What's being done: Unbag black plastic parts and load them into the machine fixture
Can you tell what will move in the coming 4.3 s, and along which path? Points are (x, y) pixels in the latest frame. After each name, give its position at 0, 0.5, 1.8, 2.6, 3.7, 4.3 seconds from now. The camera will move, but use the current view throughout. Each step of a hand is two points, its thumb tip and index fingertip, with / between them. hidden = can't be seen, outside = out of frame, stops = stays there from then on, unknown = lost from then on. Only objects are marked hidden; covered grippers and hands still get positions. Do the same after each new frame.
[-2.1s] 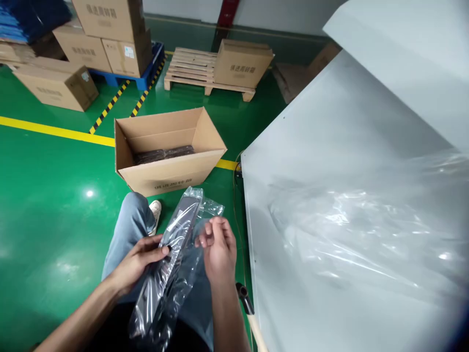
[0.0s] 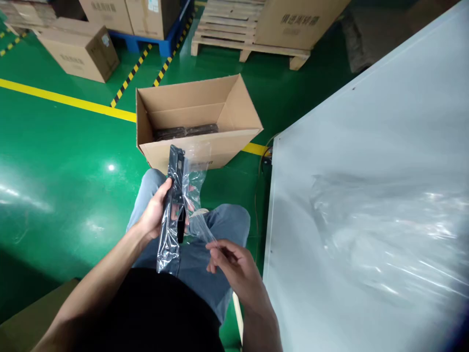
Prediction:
long black plastic part: (173, 207) hidden (186, 246) (182, 245) (175, 255) (195, 237)
clear plastic bag: (185, 207) (193, 231) (200, 248) (198, 254) (192, 264) (215, 252)
right hand: (212, 249)/(205, 244) (210, 222)/(204, 231) (227, 224)/(230, 209) (232, 224)/(236, 213) (245, 217)/(238, 222) (274, 227)/(260, 229)

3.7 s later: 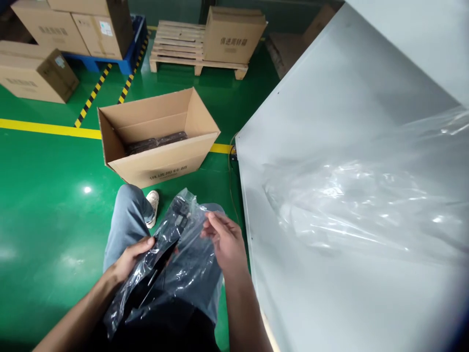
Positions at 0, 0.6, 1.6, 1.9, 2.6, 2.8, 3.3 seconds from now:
long black plastic part: (152, 262) (169, 239) (173, 229) (172, 244) (144, 203) (142, 201) (152, 201)
clear plastic bag: (169, 266) (186, 248) (189, 235) (189, 237) (160, 201) (157, 199) (164, 202)
left hand: (154, 234)/(171, 249) (156, 236)/(177, 234) (159, 244)/(167, 226) (156, 248)/(170, 241) (149, 198)/(145, 198) (147, 194)/(143, 199) (153, 192)/(140, 185)
right hand: (207, 210)/(205, 215) (226, 212)/(220, 217) (207, 209)/(202, 214) (223, 212)/(228, 220) (188, 215)/(192, 214) (150, 244)/(155, 229) (152, 248)/(144, 242)

